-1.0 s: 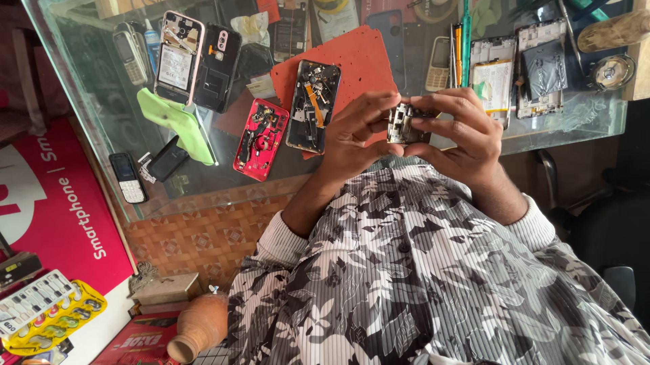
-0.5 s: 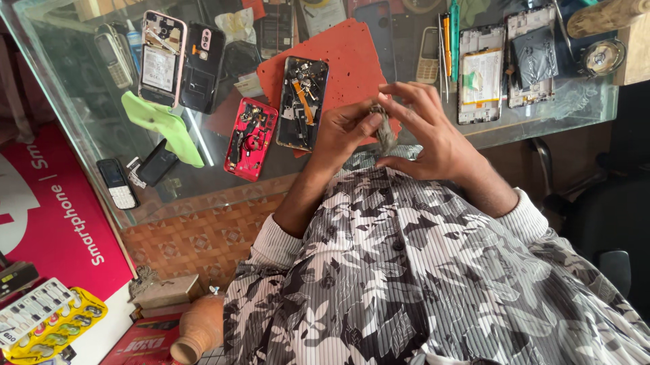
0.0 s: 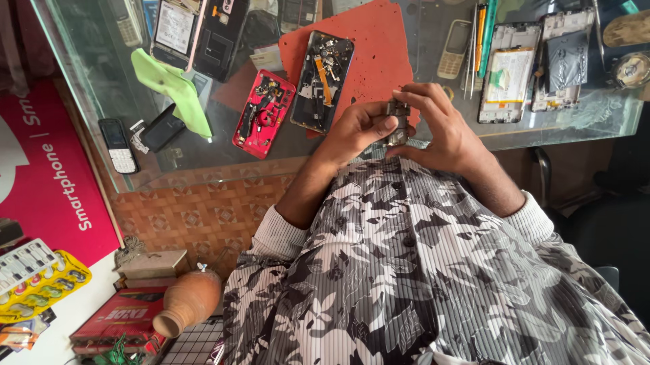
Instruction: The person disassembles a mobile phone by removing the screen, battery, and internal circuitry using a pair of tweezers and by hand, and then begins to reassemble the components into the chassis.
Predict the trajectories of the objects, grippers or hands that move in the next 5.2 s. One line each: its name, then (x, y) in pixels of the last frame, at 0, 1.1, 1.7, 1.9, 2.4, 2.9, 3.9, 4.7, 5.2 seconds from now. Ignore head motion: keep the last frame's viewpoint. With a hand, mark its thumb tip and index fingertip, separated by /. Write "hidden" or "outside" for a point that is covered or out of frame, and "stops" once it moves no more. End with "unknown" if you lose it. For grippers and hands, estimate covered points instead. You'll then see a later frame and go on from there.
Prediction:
small phone circuit board: (398, 122) (431, 104) (422, 94) (423, 94) (424, 93) (425, 95) (416, 95) (461, 91) (493, 104)
red phone housing with parts: (264, 114) (264, 114) (284, 74) (315, 59) (308, 65) (259, 181) (231, 102) (241, 83) (241, 83)
left hand: (393, 119)/(408, 113) (280, 119)/(233, 85) (304, 97)/(254, 60) (330, 82)/(284, 42) (325, 91)/(278, 58) (282, 197)/(240, 183) (249, 117)/(210, 108) (299, 159)/(288, 153) (397, 152)/(389, 141)
right hand: (390, 156)/(398, 92) (410, 125)/(433, 74) (399, 112)/(425, 65) (399, 112)/(425, 63) (403, 112)/(426, 64) (404, 112)/(428, 70) (387, 111)/(413, 62) (468, 97)/(474, 58) (509, 93)/(504, 84)

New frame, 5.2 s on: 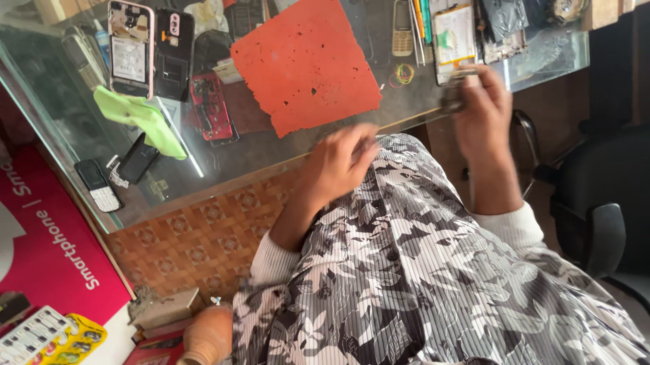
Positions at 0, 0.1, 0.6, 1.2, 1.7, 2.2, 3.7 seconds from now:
small phone circuit board: (456, 91) (417, 101) (384, 100) (384, 98) (383, 96) (380, 95) hidden
phone chassis with black battery: (502, 24) (502, 24) (496, 8) (495, 7) (457, 23) (476, 22) (265, 126)
phone chassis with white battery: (454, 39) (454, 39) (454, 39) (454, 39) (437, 56) hidden hidden
left hand: (371, 154)/(363, 145) (404, 129)/(396, 106) (384, 110)/(386, 102) (383, 109)/(385, 102) (381, 107)/(383, 100) (379, 105)/(380, 99) (250, 128)/(259, 113)
right hand: (469, 78)/(463, 70) (435, 85)/(428, 77) (483, 28)/outside (479, 29)/outside (420, 52)/(489, 1) (454, 50)/(504, 12) (264, 160)/(271, 146)

